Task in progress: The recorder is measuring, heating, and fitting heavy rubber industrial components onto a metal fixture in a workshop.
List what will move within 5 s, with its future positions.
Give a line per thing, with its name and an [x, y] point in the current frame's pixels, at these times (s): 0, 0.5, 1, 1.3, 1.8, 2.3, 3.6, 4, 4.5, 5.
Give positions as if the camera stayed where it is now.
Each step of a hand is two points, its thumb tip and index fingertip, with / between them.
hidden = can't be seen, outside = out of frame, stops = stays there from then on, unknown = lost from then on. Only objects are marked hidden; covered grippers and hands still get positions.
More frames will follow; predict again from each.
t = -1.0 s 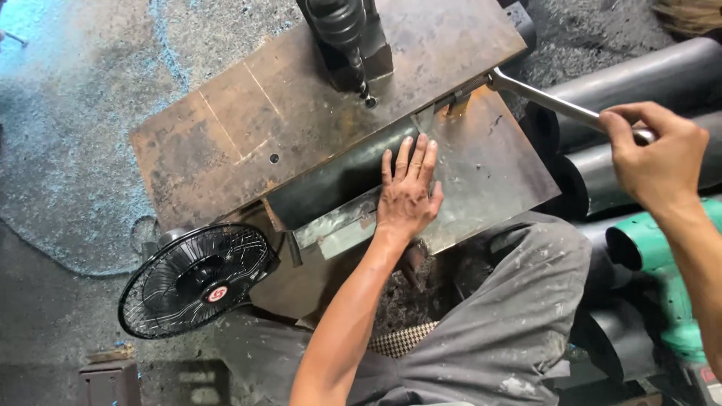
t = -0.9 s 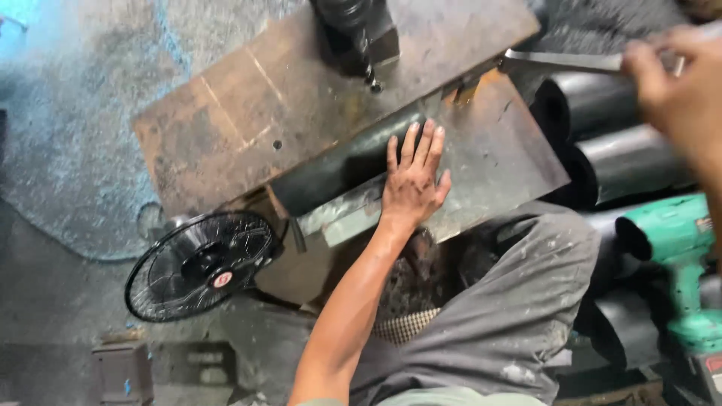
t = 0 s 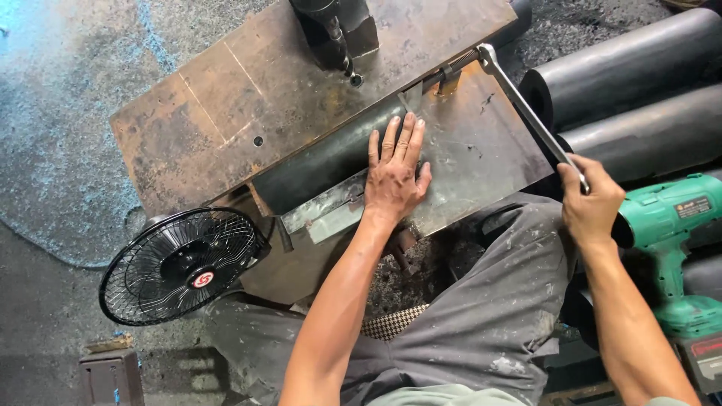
large steel wrench: [537, 122] [530, 116] [561, 39] [571, 75] [580, 84] [535, 129] [606, 56] [545, 157] [501, 225] [508, 179]
left hand: [425, 167]/[419, 121] [428, 167]/[423, 120] [433, 173]/[423, 126] [431, 176]/[421, 128] [429, 176]/[423, 130] [428, 172]/[420, 126] [431, 176]/[421, 128] [427, 174]/[418, 128] [424, 168]/[412, 132] [419, 179]/[402, 144]
right hand: [563, 161]/[569, 159] [549, 163]/[554, 155] [585, 23]/[596, 28] [612, 80]/[620, 79] [622, 102]/[622, 103] [563, 167]/[564, 169] [663, 72]/[663, 59] [597, 187]/[593, 185] [508, 265]/[505, 267] [499, 217]/[496, 218]

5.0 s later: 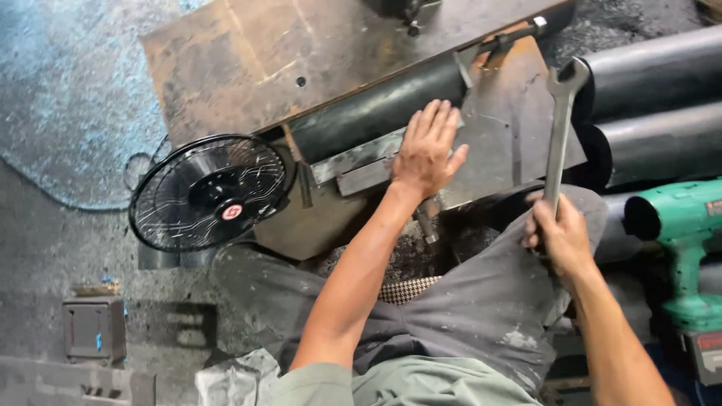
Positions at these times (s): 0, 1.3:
large steel wrench: [555, 161] [586, 84]
right hand: [539, 198]/[533, 201] [588, 121]/[611, 122]

